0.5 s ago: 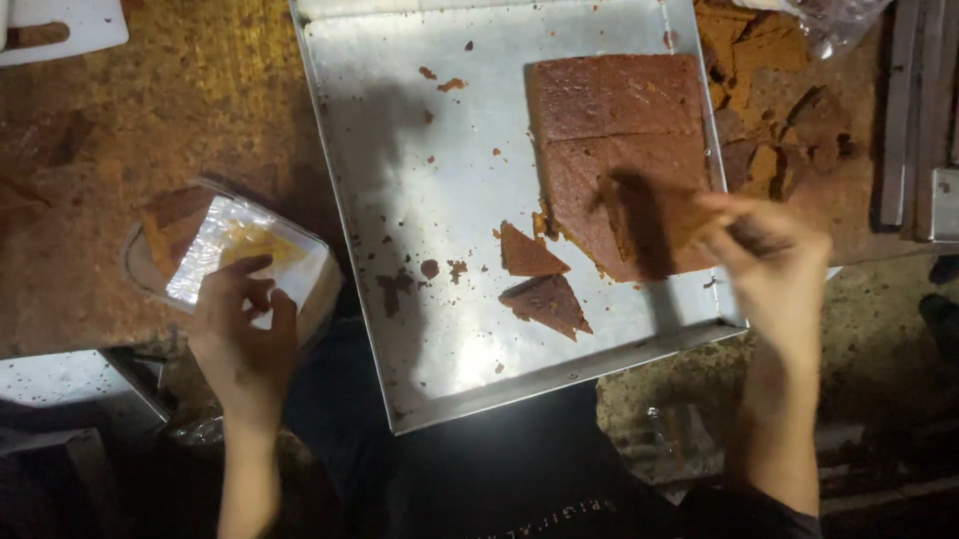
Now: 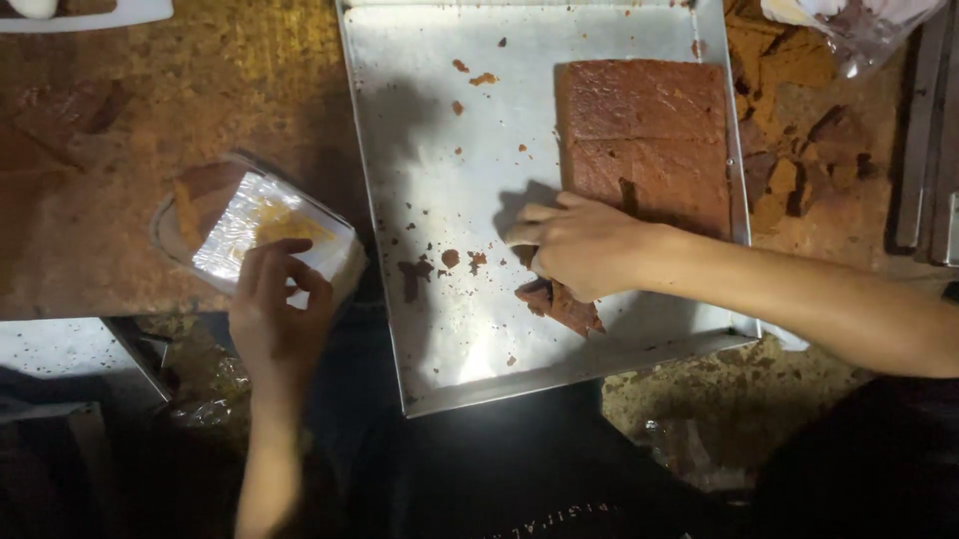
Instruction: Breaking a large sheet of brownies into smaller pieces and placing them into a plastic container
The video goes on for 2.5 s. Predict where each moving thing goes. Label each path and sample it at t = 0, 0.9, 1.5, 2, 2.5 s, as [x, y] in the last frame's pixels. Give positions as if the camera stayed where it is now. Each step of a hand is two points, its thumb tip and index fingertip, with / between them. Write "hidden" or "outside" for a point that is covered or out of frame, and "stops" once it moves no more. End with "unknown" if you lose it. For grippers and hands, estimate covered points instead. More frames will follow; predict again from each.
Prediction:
triangular brownie piece: [526, 252] [479, 163] [414, 266] [380, 242] [472, 219]
clear plastic wrapper: [274, 235] [274, 235] [274, 235] [293, 213] [465, 242]
left hand: [308, 270]/[305, 281] [320, 268]/[310, 279] [320, 280]/[342, 254] [348, 267]/[349, 230] [444, 332]/[480, 299]
right hand: [578, 283]/[558, 282] [486, 185]/[477, 177] [440, 294]/[480, 233] [389, 276]/[382, 256] [467, 249]/[471, 213]

